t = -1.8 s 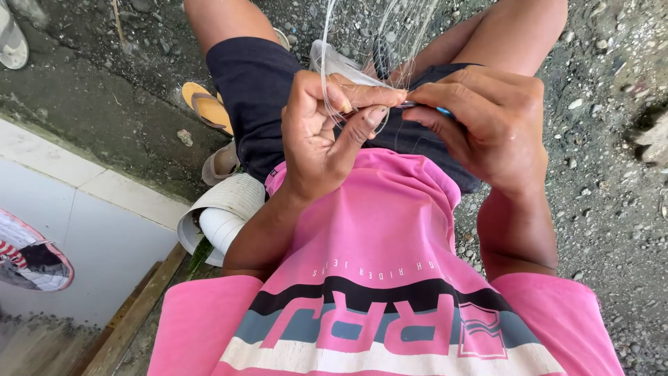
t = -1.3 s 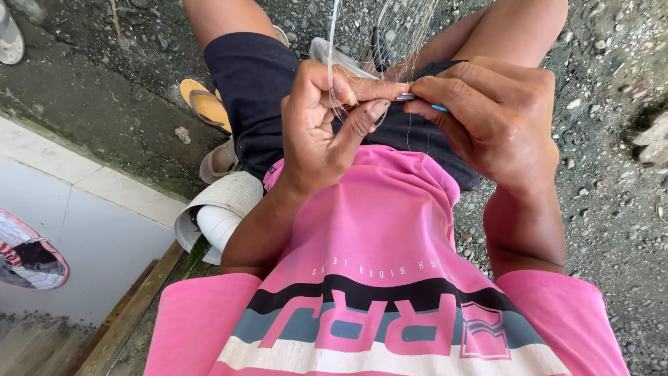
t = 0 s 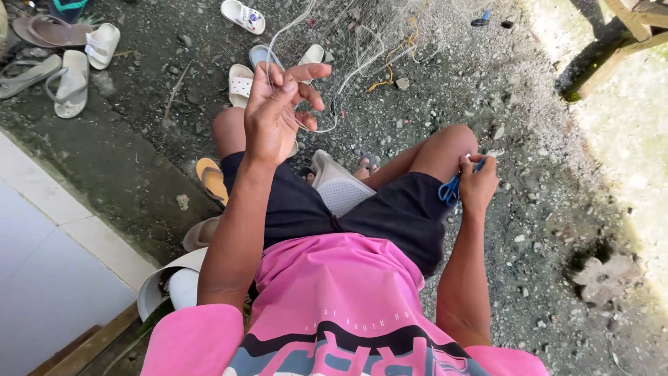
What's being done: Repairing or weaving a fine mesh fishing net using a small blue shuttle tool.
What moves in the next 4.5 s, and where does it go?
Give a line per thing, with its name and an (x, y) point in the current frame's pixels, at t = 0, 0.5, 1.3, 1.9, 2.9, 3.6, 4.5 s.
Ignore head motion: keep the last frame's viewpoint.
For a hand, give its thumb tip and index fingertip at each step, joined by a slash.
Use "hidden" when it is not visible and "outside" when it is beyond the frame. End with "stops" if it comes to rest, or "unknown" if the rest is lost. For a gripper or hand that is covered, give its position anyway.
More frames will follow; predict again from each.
fine mesh fishing net with white cord: (334, 89) (349, 84) (428, 150) (410, 151) (407, 128) (408, 130) (431, 129)
small blue shuttle tool with metal tip: (480, 164) (496, 181) (524, 213) (505, 205) (543, 203) (520, 206) (562, 216)
left hand: (291, 81)/(279, 88) (294, 86)/(282, 85) (291, 89)/(293, 87) (271, 78)/(273, 72) (243, 39)/(252, 32) (224, 44)/(228, 33) (255, 52)/(259, 49)
right hand: (466, 158)/(472, 162) (484, 130)/(479, 125) (555, 191)/(556, 193) (525, 180)/(525, 193) (564, 177)/(572, 190) (543, 182)/(543, 195) (576, 192)/(589, 197)

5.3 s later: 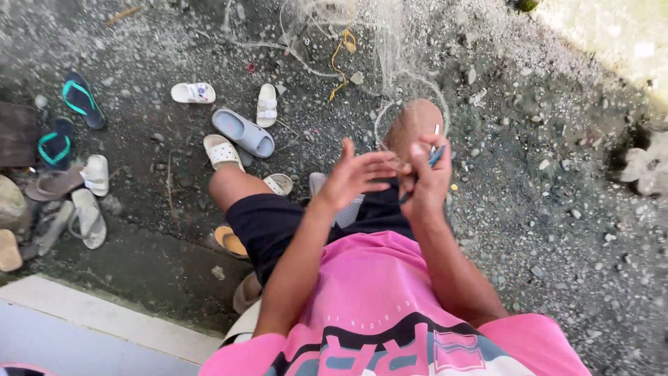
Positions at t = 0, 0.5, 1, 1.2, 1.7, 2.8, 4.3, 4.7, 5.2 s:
fine mesh fishing net with white cord: (402, 120) (376, 166) (370, 176) (377, 181) (312, 187) (310, 191) (319, 195) (315, 194) (314, 197)
small blue shuttle tool with metal tip: (426, 169) (429, 177) (430, 178) (440, 170) (453, 142) (349, 202) (360, 200) (356, 202) (356, 227)
left hand: (342, 141)/(393, 156) (310, 188)/(315, 178) (310, 176)/(322, 175) (298, 185)/(324, 174) (276, 202)/(286, 185) (264, 194)/(275, 209) (295, 198)/(284, 208) (297, 203)/(286, 215) (294, 211)/(284, 225)
right hand: (415, 149)/(427, 140) (413, 160)/(420, 158) (415, 160)/(423, 159) (424, 152)/(432, 152) (435, 140)/(441, 139) (335, 202)/(338, 201) (341, 199)/(346, 201) (336, 199)/(339, 198) (335, 218)/(345, 216)

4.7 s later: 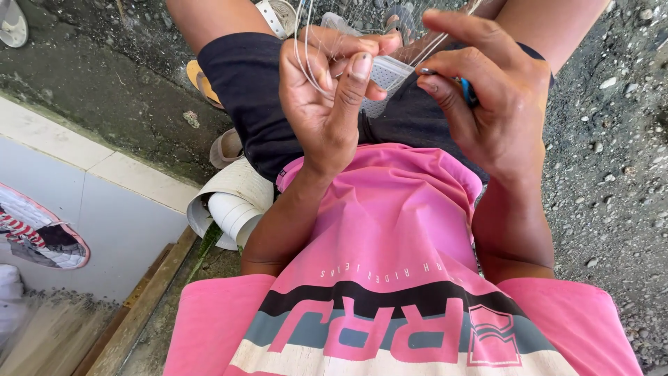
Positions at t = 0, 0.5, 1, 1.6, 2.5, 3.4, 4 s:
fine mesh fishing net with white cord: (397, 47) (405, 52) (391, 50) (388, 49) (376, 56) (375, 60) (389, 52)
small blue shuttle tool with metal tip: (459, 85) (460, 137) (423, 120) (415, 112) (420, 116) (433, 114) (445, 100)
left hand: (358, 56)/(328, 76) (355, 74)/(326, 98) (366, 79)/(332, 107) (370, 76)/(337, 98) (368, 75)/(342, 99) (368, 72)/(342, 98) (385, 73)/(357, 102)
right hand: (425, 68)/(426, 68) (428, 110)/(439, 109) (409, 93)/(420, 76) (408, 80)/(421, 79) (408, 82)/(420, 79) (403, 81)/(415, 80) (415, 67)/(427, 71)

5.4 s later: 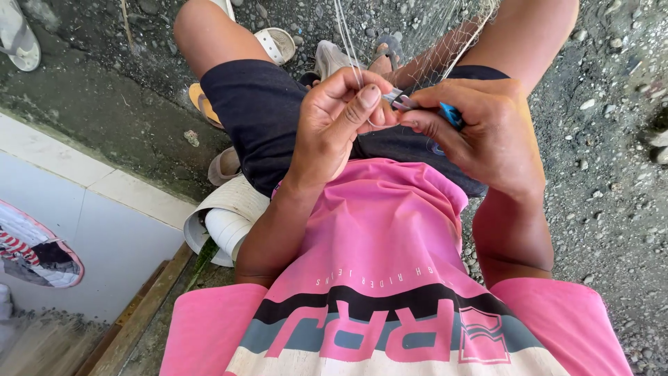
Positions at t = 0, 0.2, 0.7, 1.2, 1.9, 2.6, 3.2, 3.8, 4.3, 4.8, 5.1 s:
fine mesh fishing net with white cord: (412, 68) (421, 65) (417, 72) (419, 71) (417, 77) (414, 73) (393, 80) (386, 72) (405, 69) (415, 71) (414, 71)
small blue shuttle tool with metal tip: (441, 110) (446, 110) (460, 121) (455, 123) (469, 121) (453, 112) (515, 105) (451, 84) (445, 103) (437, 115) (438, 111)
blue-handled scissors: (438, 148) (438, 147) hidden hidden hidden hidden (463, 137) (405, 149) stops
left hand: (374, 93)/(386, 91) (382, 101)/(396, 99) (385, 108)/(399, 103) (383, 111)/(398, 106) (377, 102)/(394, 92) (371, 109)/(394, 98) (326, 82)/(346, 66) (322, 67)/(339, 48) (341, 70)/(348, 75) (387, 99)/(344, 100) (378, 101)/(343, 95)
right hand: (402, 117)/(410, 106) (401, 121)/(407, 108) (412, 125)/(410, 114) (408, 127)/(410, 113) (413, 124)/(426, 110) (408, 115)/(418, 99) (463, 97)/(460, 96) (429, 71)/(402, 67) (403, 94)/(404, 93) (398, 104)/(401, 109) (399, 100)/(401, 107)

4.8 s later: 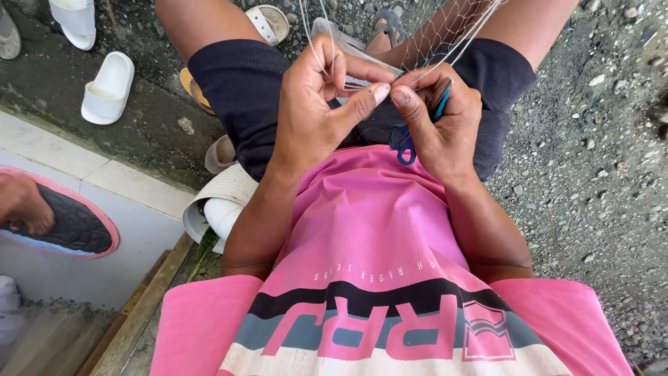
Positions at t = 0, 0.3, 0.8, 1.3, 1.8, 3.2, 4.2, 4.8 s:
fine mesh fishing net with white cord: (417, 52) (416, 52) (405, 54) (411, 57) (412, 57) (406, 57) (406, 64) (411, 63)
small blue shuttle tool with metal tip: (441, 100) (443, 95) (446, 140) (459, 123) (444, 102) (416, 140) (432, 136) (417, 135)
blue-handled scissors: (405, 141) (403, 142) (411, 168) hidden hidden hidden hidden hidden
left hand: (386, 84)/(339, 87) (376, 87)/(337, 81) (374, 99)/(336, 78) (376, 98)/(393, 78) (383, 109)/(399, 90) (357, 88)/(389, 85) (363, 88)/(389, 71) (367, 87)/(394, 74)
right hand: (398, 88)/(402, 94) (399, 84)/(402, 92) (430, 138)/(420, 111) (401, 127)/(420, 120) (389, 111)/(407, 102) (394, 108)/(397, 101) (399, 107)/(407, 109) (399, 99)/(405, 102)

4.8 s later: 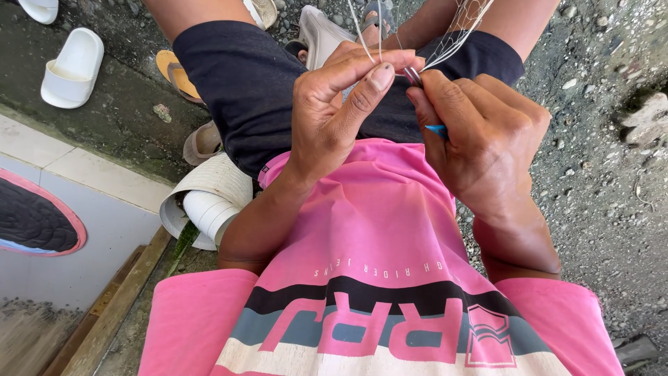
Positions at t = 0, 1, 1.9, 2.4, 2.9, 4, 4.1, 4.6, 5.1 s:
fine mesh fishing net with white cord: (433, 47) (437, 46) (427, 39) (417, 45) (440, 48) (437, 40) (421, 30) outside (378, 2)
small blue shuttle tool with metal tip: (432, 123) (494, 122) (475, 107) (453, 116) (486, 111) (524, 62) (597, 20) (556, 21) (608, 16)
blue-handled scissors: hidden hidden hidden hidden hidden (501, 122) (529, 86) (526, 68) (523, 54)
left hand: (387, 70)/(413, 58) (385, 58)/(393, 9) (362, 40)/(388, 9) (364, 95)/(369, 96) (388, 74)/(402, 60) (375, 58)/(385, 52) (357, 46)/(361, 40) (297, 18)/(299, 12) outside
right hand: (417, 85)/(421, 89) (435, 83)/(446, 88) (413, 79)/(430, 78) (398, 93)/(412, 90) (433, 93)/(443, 87) (473, 37)/(473, 80) outside/(539, 7) (543, 8)/(554, 4) outside

